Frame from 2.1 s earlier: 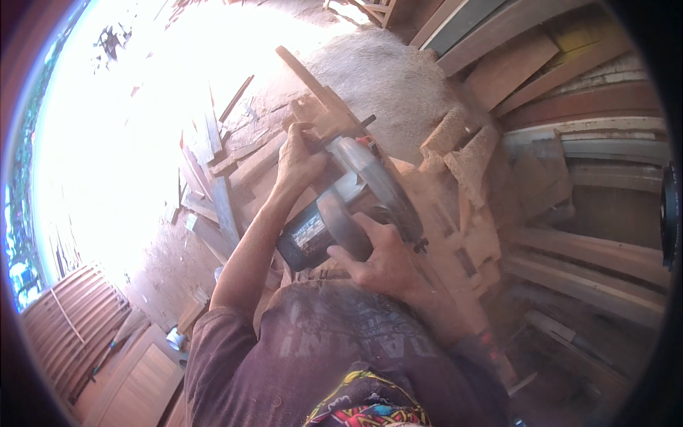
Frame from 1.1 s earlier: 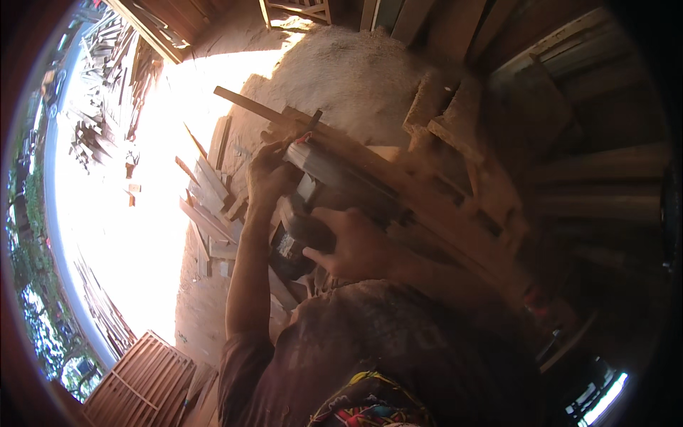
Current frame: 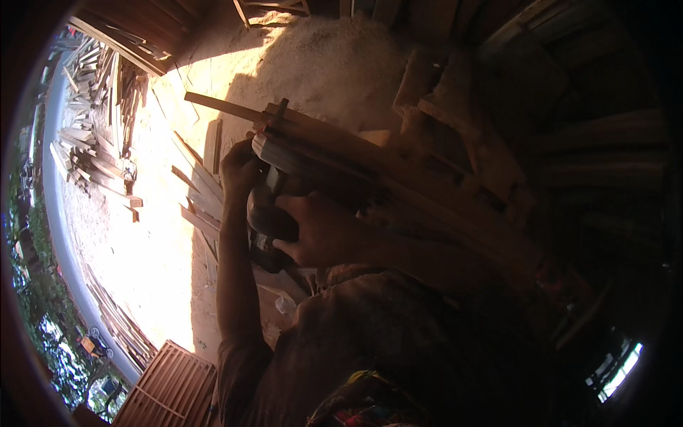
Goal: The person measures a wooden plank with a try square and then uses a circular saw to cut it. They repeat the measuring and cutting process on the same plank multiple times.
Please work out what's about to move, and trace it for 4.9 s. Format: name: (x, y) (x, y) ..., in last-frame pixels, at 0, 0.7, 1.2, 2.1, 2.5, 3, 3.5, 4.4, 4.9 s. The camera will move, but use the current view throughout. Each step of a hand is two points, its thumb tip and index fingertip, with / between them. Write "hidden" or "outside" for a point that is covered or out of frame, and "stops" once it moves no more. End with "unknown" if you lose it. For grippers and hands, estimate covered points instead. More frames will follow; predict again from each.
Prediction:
teal circular saw with wooden guide fence: (290, 190) (280, 185) (273, 181) (278, 193) (388, 236) (552, 240) (572, 276) (571, 302) (576, 312)
long wooden plank: (400, 208) (400, 208) (400, 208) (400, 208) (414, 224) (423, 235) (511, 210) (495, 255) (495, 273)
left hand: (256, 159)/(255, 141) (252, 153)/(249, 139) (245, 150)/(244, 139) (218, 149)/(198, 123) (263, 152)/(242, 114) (391, 219)/(402, 195) (461, 182)/(456, 153) (436, 283)/(405, 245) (473, 273)/(448, 241)
right hand: (280, 243)/(279, 221) (265, 236)/(267, 213) (256, 231)/(257, 210) (283, 251)/(280, 230) (391, 288)/(392, 257) (551, 263)/(558, 252) (568, 294)/(578, 285) (577, 317)/(584, 305) (580, 326)/(585, 313)

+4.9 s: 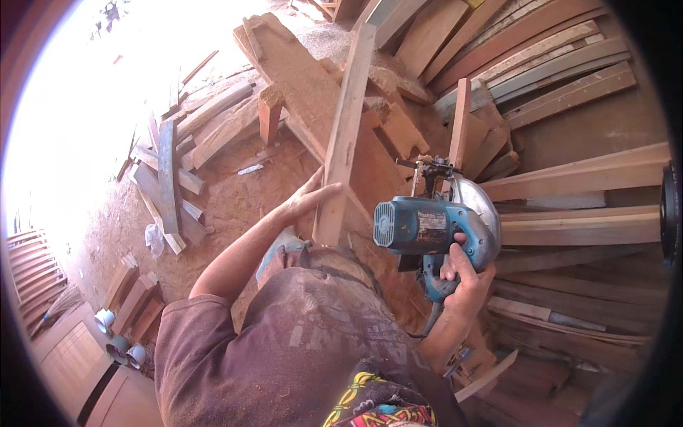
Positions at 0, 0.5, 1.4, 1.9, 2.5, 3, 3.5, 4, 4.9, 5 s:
teal circular saw with wooden guide fence: (446, 224) (457, 232) (452, 234) (398, 223) (389, 236) (386, 226) (379, 219) (375, 216) (369, 210) (369, 209)
long wooden plank: (347, 133) (336, 130) (318, 103) (330, 107) stops
left hand: (334, 190)/(322, 168) (321, 217)/(349, 205) (335, 166)/(361, 133) (359, 142)/(376, 105) (437, 252)/(437, 237) (424, 185)/(433, 168) (391, 160)/(362, 152) (387, 156)/(357, 151) (381, 150)/(352, 148) (380, 148)/(351, 148)
right hand: (456, 245)/(462, 235) (463, 251)/(468, 242) (455, 252)/(458, 242) (400, 244)/(402, 230) (383, 255)/(388, 242) (384, 253)/(391, 247) (381, 251)/(388, 243) (378, 248)/(379, 234) (372, 239)/(376, 227) (372, 238)/(376, 228)

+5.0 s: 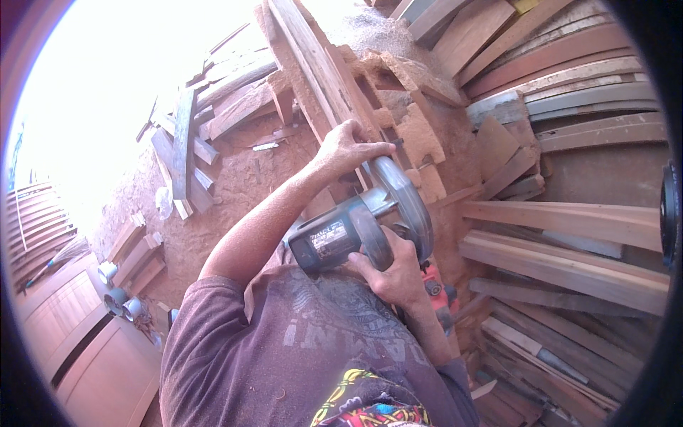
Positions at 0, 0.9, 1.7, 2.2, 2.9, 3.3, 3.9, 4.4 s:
teal circular saw with wooden guide fence: (363, 219) (358, 211) (358, 196) (355, 190) (353, 181) (349, 176) (344, 172) (339, 156)
left hand: (391, 151)/(361, 144) (385, 142)/(356, 137) (377, 125)/(349, 126) (375, 117)/(346, 120) (371, 105)/(346, 114) (368, 102)/(341, 109) (363, 95)/(340, 105) (342, 83)/(332, 91)
right hand: (355, 255)/(364, 244) (348, 246)/(357, 232) (336, 235)/(344, 212) (327, 227)/(340, 207) (323, 224)/(334, 209) (318, 218)/(331, 204) (315, 211)/(328, 196) (306, 192)/(318, 178)

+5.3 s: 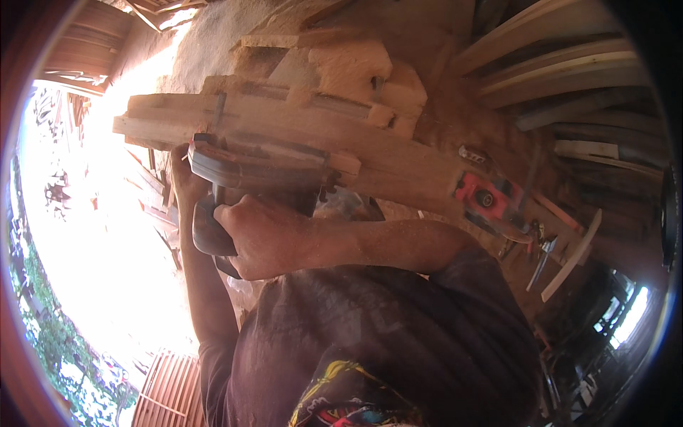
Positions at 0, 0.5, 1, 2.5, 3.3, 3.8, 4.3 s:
teal circular saw with wooden guide fence: (245, 187) (240, 186) (231, 183) (223, 187) (219, 171) (210, 170) (229, 167)
left hand: (208, 147)/(193, 144) (200, 150)/(186, 147) (196, 147)/(182, 144) (201, 153)/(182, 145) (200, 151)/(183, 140) (195, 148)/(177, 138) (190, 147)/(173, 139)
right hand: (236, 252)/(240, 233) (228, 251)/(229, 230) (218, 248)/(221, 228) (209, 240)/(206, 216) (208, 230)/(206, 207) (200, 226)/(199, 205) unknown

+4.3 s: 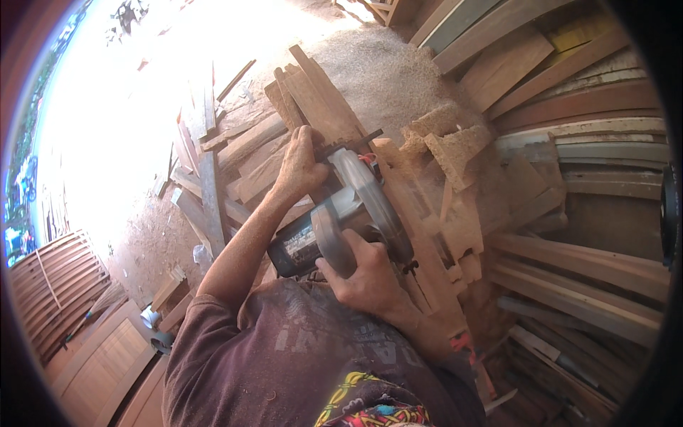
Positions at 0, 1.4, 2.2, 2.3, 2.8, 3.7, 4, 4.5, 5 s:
teal circular saw with wooden guide fence: (344, 213) (325, 184) (316, 169) (315, 168) (310, 160) (301, 147) (296, 143) (281, 134) (276, 118)
left hand: (326, 163)/(317, 139) (310, 140)/(302, 117) (304, 128)/(297, 105) (303, 127)/(297, 104) (299, 122)/(293, 98) (289, 110)/(287, 85) (290, 105)/(285, 83) (274, 94)/(272, 76) (274, 82)/(268, 71)

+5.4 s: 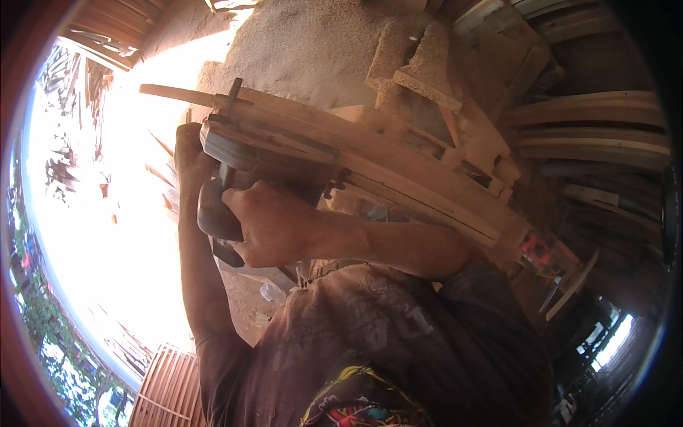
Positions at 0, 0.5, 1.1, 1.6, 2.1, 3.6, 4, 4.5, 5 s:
teal circular saw with wooden guide fence: (245, 171) (234, 167) (220, 162) (220, 171) (333, 211) (502, 244) (493, 240) (490, 234) (495, 220)
left hand: (218, 132)/(203, 127) (210, 129)/(200, 124) (202, 126)/(193, 121) (166, 131)/(156, 126) (262, 167)/(229, 139) (495, 237)/(493, 228) (489, 243)/(489, 240) (488, 252)/(488, 245) (502, 256)/(503, 236)
right hand: (238, 237)/(245, 223) (227, 232)/(234, 218) (208, 223)/(218, 211) (234, 245)/(228, 221) (361, 281)/(354, 258) (514, 259)/(514, 247) (506, 214)/(504, 209) (426, 171)/(418, 160) (404, 179)/(396, 161)

